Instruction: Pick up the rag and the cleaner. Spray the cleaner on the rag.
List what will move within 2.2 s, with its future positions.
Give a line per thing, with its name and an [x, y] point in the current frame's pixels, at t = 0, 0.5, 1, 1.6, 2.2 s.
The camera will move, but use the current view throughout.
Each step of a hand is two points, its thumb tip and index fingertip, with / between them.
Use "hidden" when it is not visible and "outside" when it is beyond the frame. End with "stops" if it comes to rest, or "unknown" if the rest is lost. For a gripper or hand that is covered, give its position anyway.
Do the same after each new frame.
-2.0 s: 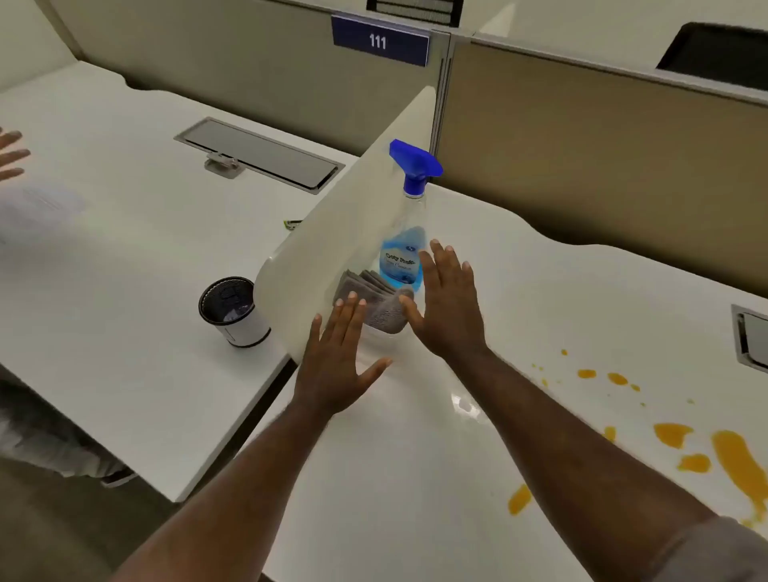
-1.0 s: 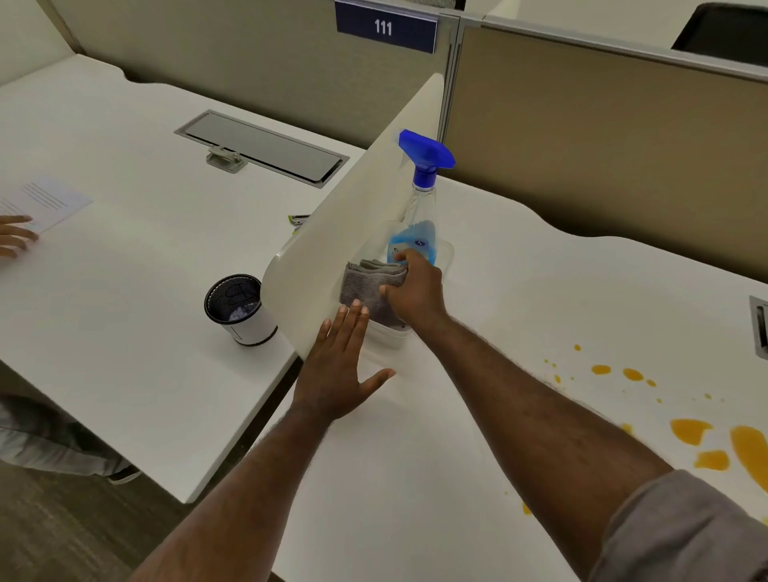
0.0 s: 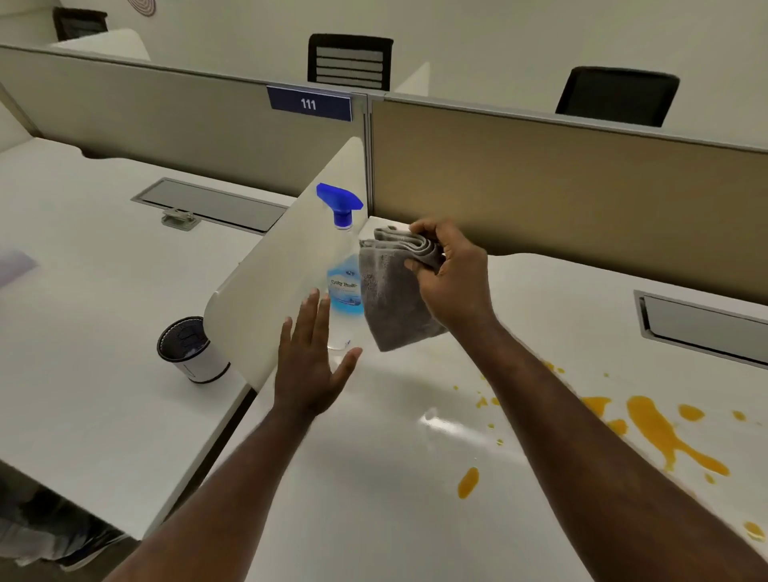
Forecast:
gray folded rag: [400, 289] [432, 338] [384, 348] [358, 368] [347, 366]
spray bottle of blue cleaner: [344, 256] [344, 256] [344, 256] [344, 253] [353, 213]
left hand: [359, 343]/[326, 297] [461, 326]/[428, 269] [418, 335]/[385, 318] [390, 359]/[355, 340] [385, 348]/[341, 332]
right hand: [409, 258]/[412, 231] [430, 311]/[449, 239] [404, 240]/[409, 215] [328, 239]/[350, 222] [346, 186]/[352, 182]

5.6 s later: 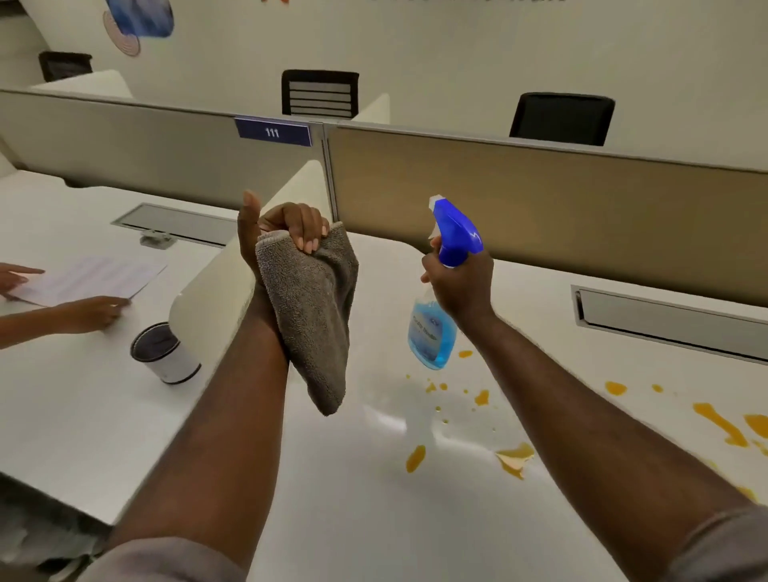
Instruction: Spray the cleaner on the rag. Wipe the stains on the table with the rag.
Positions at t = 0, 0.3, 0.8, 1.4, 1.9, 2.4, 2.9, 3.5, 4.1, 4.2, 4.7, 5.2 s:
gray folded rag: [310, 310] [261, 345] [253, 342] [244, 340] [319, 329] [503, 346] [674, 413] [557, 432] [493, 448] [509, 455] [487, 455] [483, 444]
spray bottle of blue cleaner: [440, 290] [393, 284] [354, 279] stops
left hand: [265, 190]/[315, 241] [217, 237]/[257, 284] unknown
right hand: [433, 261]/[435, 251] [378, 262]/[382, 254] [338, 257]/[346, 251] [338, 258]/[348, 251] [393, 271]/[375, 283] [542, 321]/[520, 318] [665, 394]/[667, 403] [530, 410]/[533, 403] [469, 443]/[487, 411] [480, 445]/[505, 416] [456, 449]/[478, 417] [445, 434]/[469, 406]

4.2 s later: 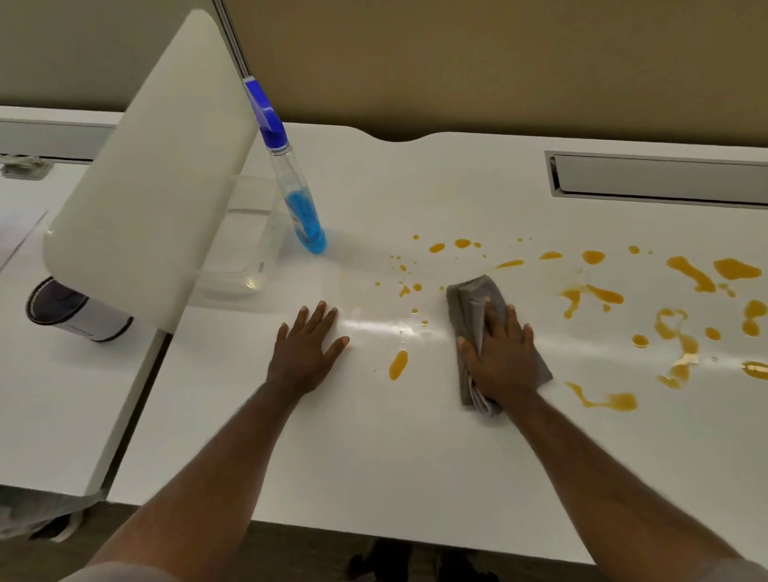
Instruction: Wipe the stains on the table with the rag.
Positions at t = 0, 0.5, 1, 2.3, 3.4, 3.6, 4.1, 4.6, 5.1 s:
gray folded rag: [492, 343] [470, 347] [466, 338] [431, 352] [372, 422] [423, 378] [370, 367] [412, 312] [400, 295]
left hand: [342, 338]/[330, 307] [341, 343]/[330, 310] [342, 344]/[329, 311] [319, 371]/[311, 335] [292, 450]/[266, 405] [311, 444]/[284, 398] [317, 393]/[291, 353] [358, 376]/[333, 319] [357, 375]/[332, 317]
right hand: [463, 340]/[485, 306] [438, 348]/[457, 312] [426, 336]/[447, 303] [389, 356]/[398, 319] [350, 458]/[325, 427] [402, 394]/[386, 359] [344, 383]/[329, 350] [380, 320]/[379, 287] [370, 302]/[369, 269]

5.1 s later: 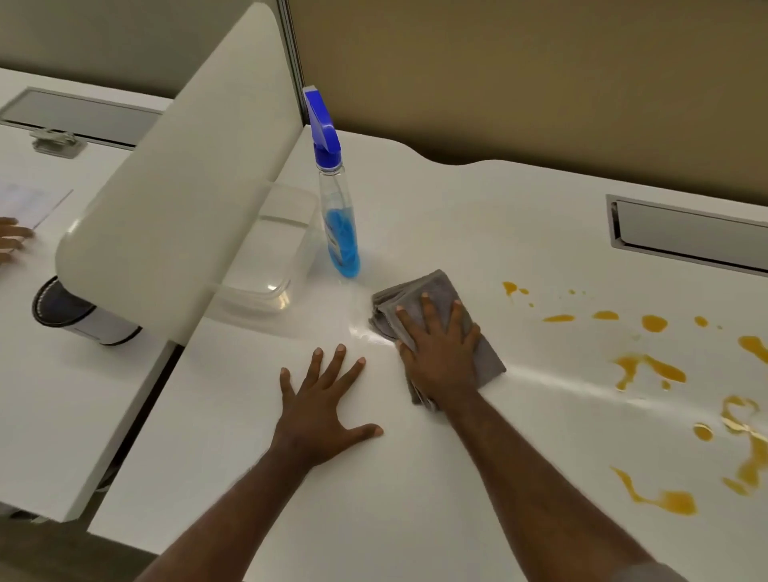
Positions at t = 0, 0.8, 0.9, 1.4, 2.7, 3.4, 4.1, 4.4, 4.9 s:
gray folded rag: [436, 337] [526, 308] [553, 336] [580, 345] [617, 425] [732, 491] [766, 537] outside outside
left hand: [380, 427]/[359, 355] [382, 425]/[359, 356] [382, 424]/[358, 356] [383, 425]/[360, 358] [563, 534]/[533, 463] [567, 540]/[537, 467] [572, 543]/[538, 467] [669, 539]/[627, 458] [709, 558]/[656, 474]
right hand: [402, 340]/[405, 304] [502, 309]/[520, 281] [520, 327]/[545, 301] [550, 343]/[571, 315] [587, 438]/[584, 394] [680, 480]/[694, 441] [732, 531]/[737, 488] [755, 503]/outside outside

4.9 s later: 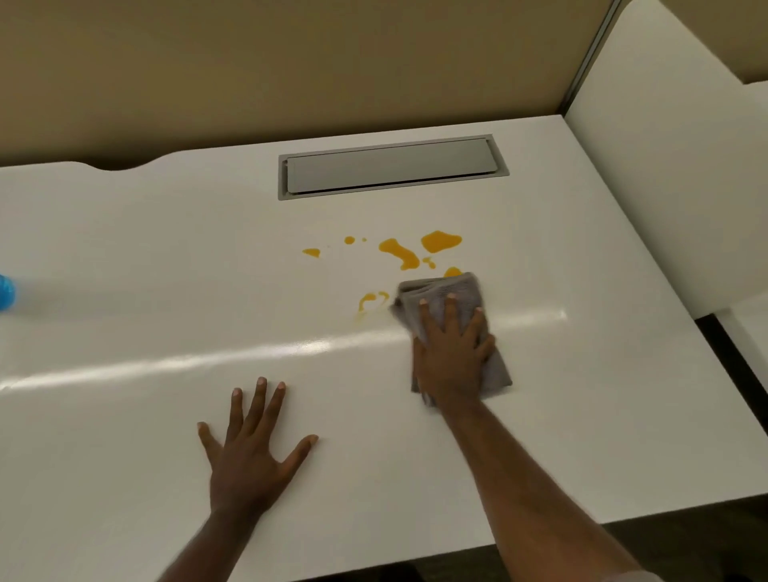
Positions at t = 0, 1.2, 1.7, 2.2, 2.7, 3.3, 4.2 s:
gray folded rag: [451, 337] [428, 314] [476, 254] [457, 257] [422, 279] [397, 217] [377, 289]
left hand: [308, 437]/[279, 385] [303, 430]/[275, 383] [264, 398]/[236, 359] stops
right hand: [417, 339]/[426, 303] [405, 326]/[407, 292] [447, 252]/[462, 228] [432, 264]/[440, 237] [404, 283]/[406, 253] [366, 217]/[373, 195] [348, 297]/[354, 265]

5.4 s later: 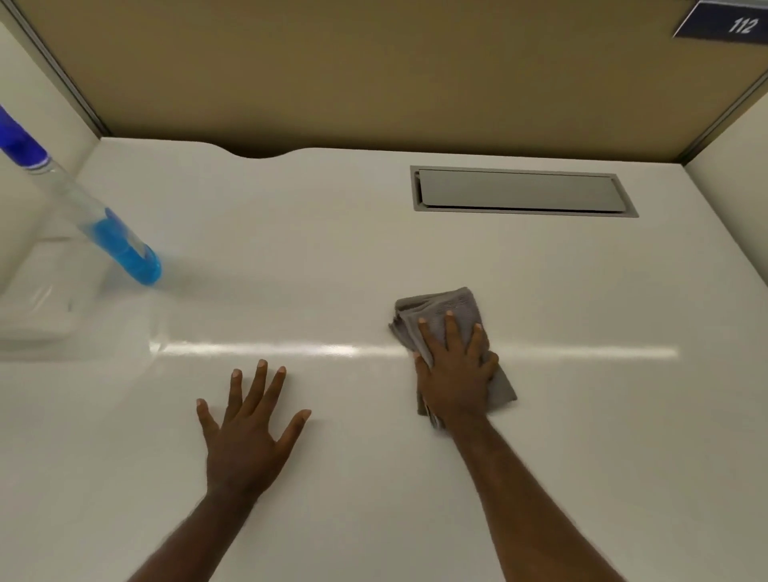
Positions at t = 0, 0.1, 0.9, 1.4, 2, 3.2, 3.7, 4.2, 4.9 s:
gray folded rag: [451, 354] [450, 358] [478, 290] [401, 272] [333, 239] [372, 334] [268, 267] [194, 373] [416, 436]
left hand: [302, 412]/[279, 367] [297, 404]/[275, 361] [300, 401]/[276, 361] [302, 403]/[277, 362] [303, 402]/[276, 361] [254, 410]/[228, 366] [146, 444]/[117, 404] [137, 450]/[98, 409] [203, 494]/[189, 424]
right hand: [421, 357]/[429, 324] [429, 362]/[435, 329] [450, 284]/[461, 261] [378, 276]/[383, 250] [309, 243]/[313, 219] [342, 344]/[343, 310] [238, 278]/[239, 249] [169, 403]/[145, 369] [407, 449]/[391, 408]

